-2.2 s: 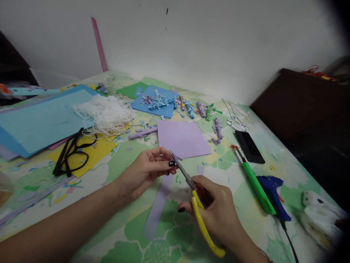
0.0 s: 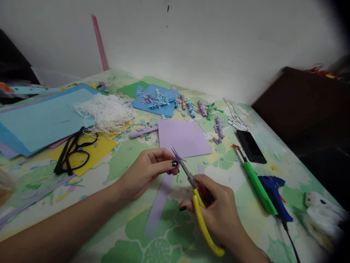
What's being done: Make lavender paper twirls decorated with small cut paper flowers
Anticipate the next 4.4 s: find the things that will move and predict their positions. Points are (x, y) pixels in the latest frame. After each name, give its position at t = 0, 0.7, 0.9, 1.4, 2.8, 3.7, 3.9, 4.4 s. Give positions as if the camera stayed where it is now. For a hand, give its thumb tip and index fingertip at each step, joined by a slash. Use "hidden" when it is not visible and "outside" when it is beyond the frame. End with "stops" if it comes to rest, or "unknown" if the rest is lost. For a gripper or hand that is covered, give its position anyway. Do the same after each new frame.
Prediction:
left hand: (180, 165)/(176, 163) (177, 160)/(175, 160) (176, 158)/(173, 159) (175, 161)/(173, 161) stops
right hand: (178, 201)/(194, 195) (179, 200)/(195, 196) (179, 200)/(194, 195) (180, 199)/(192, 184) (182, 197)/(193, 182) (185, 194)/(192, 183) (185, 195)/(192, 183) (182, 194)/(192, 184)

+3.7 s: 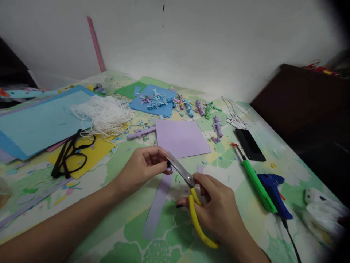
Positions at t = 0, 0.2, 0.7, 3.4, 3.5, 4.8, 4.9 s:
scissors with yellow and red handles: (193, 188) (193, 188) (193, 189) (225, 175) stops
small lavender paper cutout: (169, 166) (169, 166) (169, 165) (183, 180) (182, 180) (189, 162) (189, 163)

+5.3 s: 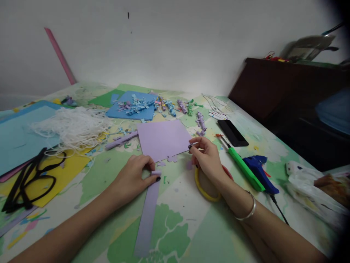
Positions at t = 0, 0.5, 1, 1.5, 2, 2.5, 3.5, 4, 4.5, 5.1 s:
scissors with yellow and red handles: (205, 174) (205, 174) (205, 174) (205, 174) (205, 174) (205, 174) (205, 174) (205, 174) (205, 174) (205, 165)
lavender paper strip: (149, 210) (162, 204) (164, 168) (160, 160) (161, 163) (163, 165) (163, 167) (162, 165) (164, 169) (157, 160)
left hand: (158, 173)/(153, 173) (160, 166)/(157, 165) (159, 175)/(164, 174) (161, 176)/(160, 180) (164, 176)/(158, 176) (164, 176)/(155, 166) (162, 175)/(159, 163) (164, 178)/(159, 154) (158, 181)/(162, 163) (157, 172)/(146, 168)
right hand: (191, 149)/(190, 143) (167, 176)/(165, 175) (166, 177)/(165, 173) (167, 182)/(171, 176) (166, 182)/(173, 178) (167, 182)/(175, 172) (165, 186)/(168, 178) (166, 181)/(170, 165) (170, 183)/(171, 168) (206, 165)/(211, 163)

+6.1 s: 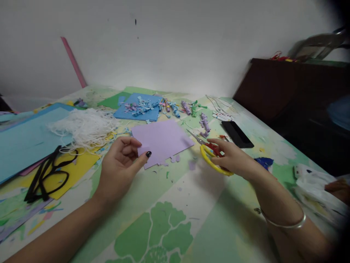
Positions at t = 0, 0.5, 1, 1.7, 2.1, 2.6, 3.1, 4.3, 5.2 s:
scissors with yellow and red handles: (207, 148) (192, 167) (193, 178) (193, 180) (193, 179) (193, 180) (192, 180) (197, 162) (184, 175)
lavender paper strip: (149, 148) (148, 138) (158, 145) (161, 147) (162, 146) (162, 146) (162, 146) (166, 144) (166, 144)
left hand: (151, 153)/(142, 146) (149, 152)/(147, 145) (158, 164)/(158, 150) (159, 166)/(160, 153) (159, 168)/(160, 154) (160, 168)/(160, 154) (159, 168)/(160, 154) (144, 151)/(146, 148) (158, 159)/(156, 155)
right hand: (211, 158)/(206, 141) (192, 194)/(184, 165) (192, 200)/(187, 187) (193, 197)/(186, 187) (196, 198)/(190, 189) (196, 195)/(188, 189) (194, 195)/(188, 191) (193, 175)/(191, 167) (168, 191)/(180, 169)

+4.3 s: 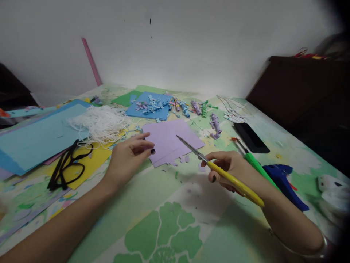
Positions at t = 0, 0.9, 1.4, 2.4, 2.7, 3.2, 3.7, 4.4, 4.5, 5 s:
scissors with yellow and red handles: (211, 165) (196, 178) (192, 180) (193, 180) (194, 180) (194, 180) (195, 177) (194, 179) stops
small lavender paper cutout: hidden (166, 157) (165, 160) (166, 158) (165, 157) (164, 157) (167, 161) (167, 159) (168, 161) (170, 164)
left hand: (155, 150)/(157, 146) (170, 159)/(167, 155) (172, 163)/(169, 158) (172, 161)/(168, 158) (170, 161)/(165, 158) (168, 161)/(165, 157) (169, 161)/(167, 159) (170, 162)/(165, 147) (172, 164)/(167, 153) (174, 167)/(169, 156)
right hand: (204, 178)/(202, 169) (179, 192)/(191, 170) (179, 192)/(189, 170) (178, 194)/(189, 170) (178, 194)/(190, 173) (183, 193)/(191, 175) (186, 185)/(193, 171) (178, 195)/(190, 171) (178, 194)/(190, 171) (179, 192)/(190, 172)

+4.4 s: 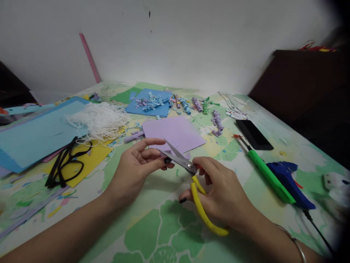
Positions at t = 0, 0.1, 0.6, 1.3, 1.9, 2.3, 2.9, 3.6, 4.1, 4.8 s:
scissors with yellow and red handles: (195, 177) (195, 177) (194, 178) (195, 177) (196, 176) (195, 176) (196, 176) (199, 169) (195, 178) (194, 177)
left hand: (171, 159)/(165, 144) (173, 161)/(167, 150) (175, 164)/(169, 153) (172, 161)/(168, 152) (170, 159)/(164, 151) (169, 157)/(164, 151) (169, 156)/(163, 149) (168, 154)/(164, 149) (170, 158)/(166, 152) (170, 159)/(166, 153)
right hand: (179, 193)/(191, 169) (179, 192)/(191, 169) (180, 190)/(191, 169) (180, 190)/(192, 169) (181, 190)/(193, 169) (182, 191)/(192, 168) (182, 191)/(192, 169) (186, 181)/(196, 166) (182, 190)/(191, 173) (182, 191)/(191, 173)

